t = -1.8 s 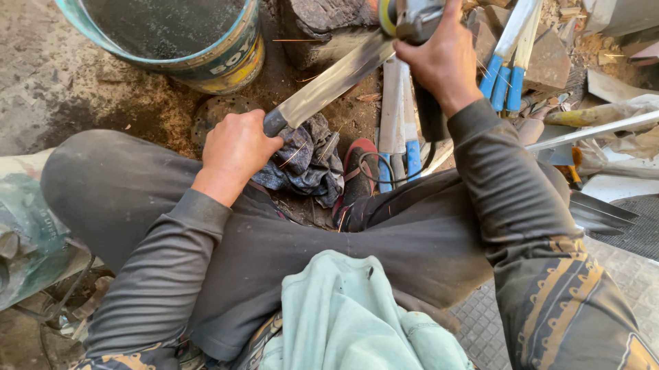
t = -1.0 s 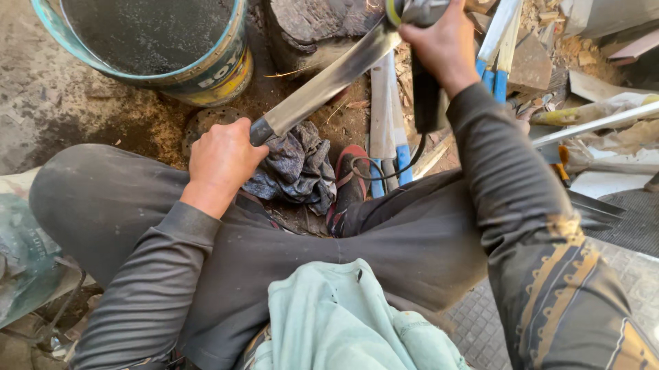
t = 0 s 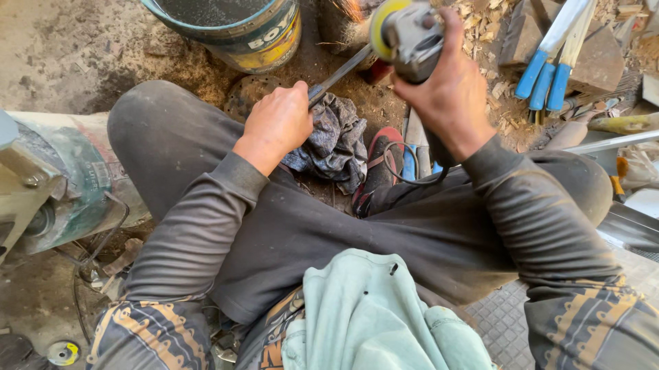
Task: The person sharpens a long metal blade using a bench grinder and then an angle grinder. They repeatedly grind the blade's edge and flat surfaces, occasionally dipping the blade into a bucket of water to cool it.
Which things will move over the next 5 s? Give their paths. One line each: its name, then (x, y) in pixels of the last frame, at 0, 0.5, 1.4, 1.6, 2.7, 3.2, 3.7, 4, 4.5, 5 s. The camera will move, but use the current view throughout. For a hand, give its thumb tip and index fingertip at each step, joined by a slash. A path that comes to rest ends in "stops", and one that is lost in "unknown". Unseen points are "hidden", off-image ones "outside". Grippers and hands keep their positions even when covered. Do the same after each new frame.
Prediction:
long machete with black handle: (347, 68) (337, 74) (362, 55) (358, 56) (363, 52) (376, 42) (372, 42) (365, 43) (349, 54) (361, 49)
angle grinder with yellow disc: (422, 77) (402, 97) (473, 47) (433, 78) (477, 41) (386, 108) (512, 22) (494, 16) (416, 63) (449, 49)
left hand: (307, 113)/(297, 102) (302, 114)/(295, 104) (304, 111)/(295, 103) (297, 112)/(294, 101) (312, 113)/(299, 102) (309, 114)/(300, 100) (314, 112)/(306, 103) (318, 113)/(304, 114) (311, 116)/(301, 118) (314, 113)/(305, 105)
right hand: (397, 76)/(445, 10) (367, 105)/(408, 36) (453, 30)/outside (406, 86)/(455, 22) (459, 21)/outside (370, 117)/(410, 43) outside outside (388, 68)/(437, 1) (418, 44)/outside

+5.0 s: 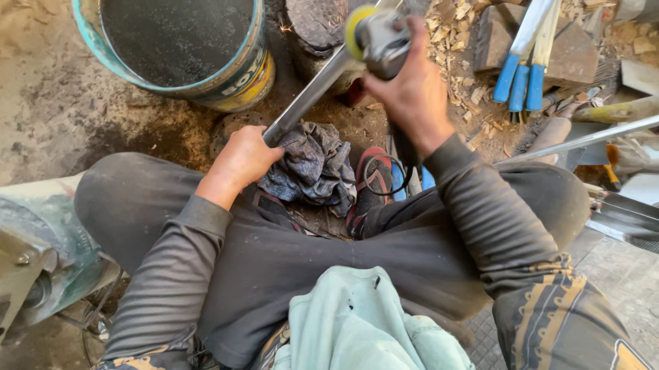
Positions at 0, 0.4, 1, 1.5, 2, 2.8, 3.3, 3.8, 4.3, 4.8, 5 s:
long machete with black handle: (317, 85) (329, 81) (327, 81) (319, 96) (325, 97) (328, 96) (335, 89) (338, 80) (330, 87) stops
angle grinder with yellow disc: (396, 77) (459, 51) (481, 47) (410, 83) (401, 100) (389, 106) (443, 63) (355, 136) (420, 61) (405, 73) (438, 45)
left hand: (281, 150)/(273, 143) (280, 143)/(271, 133) (276, 140)/(268, 132) (269, 144)/(266, 143) (269, 155)/(268, 147) (273, 155)/(270, 146) (298, 168)/(283, 163) (297, 163)/(281, 155) (294, 162)/(279, 154) stops
right hand: (366, 76)/(413, 15) (445, 9)/(467, 0) (448, 7)/(456, 10) (386, 82)/(421, 21) (377, 106)/(406, 44) (370, 112)/(395, 53) (423, 48)/(463, 6) (344, 141)/(359, 80) (393, 55)/(435, 3) (379, 73)/(418, 16) (413, 26)/outside

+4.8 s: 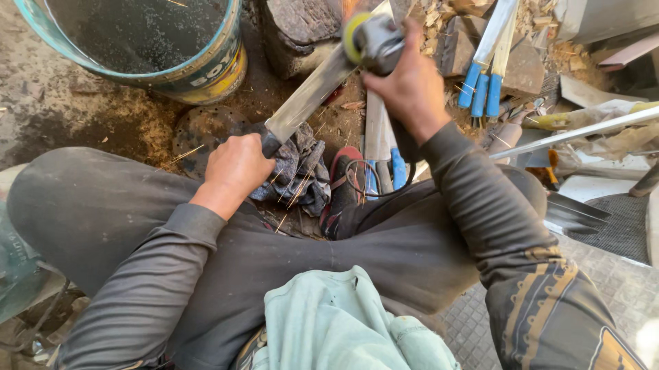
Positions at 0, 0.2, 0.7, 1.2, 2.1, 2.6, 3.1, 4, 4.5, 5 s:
long machete with black handle: (315, 89) (317, 86) (313, 88) (290, 114) (307, 88) (230, 35) (131, 21) (119, 43) outside (318, 55)
angle grinder with yellow disc: (391, 77) (422, 52) (402, 59) (339, 120) (391, 69) (465, 29) (494, 70) (479, 60) (474, 67) (422, 85)
left hand: (270, 161)/(258, 152) (270, 159)/(257, 151) (270, 159)/(257, 151) (261, 158)/(254, 152) (265, 156)/(252, 147) (233, 136)/(225, 142) (129, 25)/(138, 59) (88, 50)/(64, 45) (159, 95)/(109, 60) (280, 127)/(261, 106)
right hand: (365, 75)/(406, 21) (399, 30)/outside (377, 50)/outside (312, 130)/(334, 64) (370, 63)/(409, 13) (460, 5)/outside (496, 11)/(488, 21) (466, 31)/outside (461, 45)/(518, 10) (394, 78)/(443, 25)

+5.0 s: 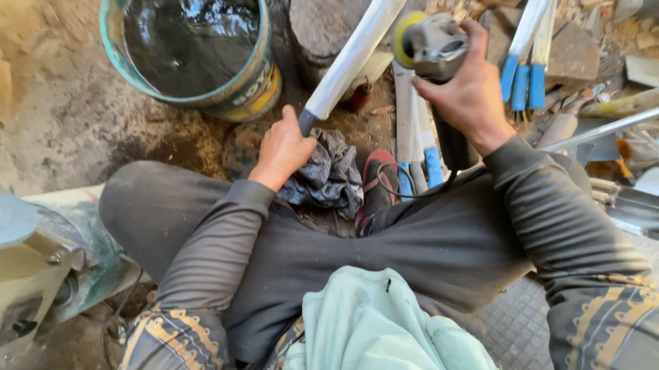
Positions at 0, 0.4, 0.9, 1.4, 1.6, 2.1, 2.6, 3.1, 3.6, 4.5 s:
long machete with black handle: (343, 67) (351, 78) (357, 83) (348, 82) (355, 78) (352, 79) (345, 81) (351, 83) (336, 87) (337, 95)
angle grinder with yellow disc: (447, 87) (381, 138) (457, 81) (379, 144) (416, 113) (470, 68) (386, 130) (457, 78) (472, 69) (387, 105)
left hand: (310, 138)/(292, 120) (317, 143)/(300, 126) (314, 144)/(300, 129) (311, 142)/(297, 126) (308, 142)/(295, 126) (302, 140)/(291, 123) (304, 142)/(291, 124) (302, 141)/(292, 124) (314, 151)/(309, 156) (314, 154)/(304, 156)
right hand: (418, 83)/(466, 24) (368, 146)/(391, 82) (428, 61)/(475, 23) (365, 148)/(393, 88) (392, 116)/(433, 62) (449, 44)/(491, 19) (370, 136)/(399, 79) (434, 65)/(481, 23) (467, 43)/outside (367, 110)/(395, 49)

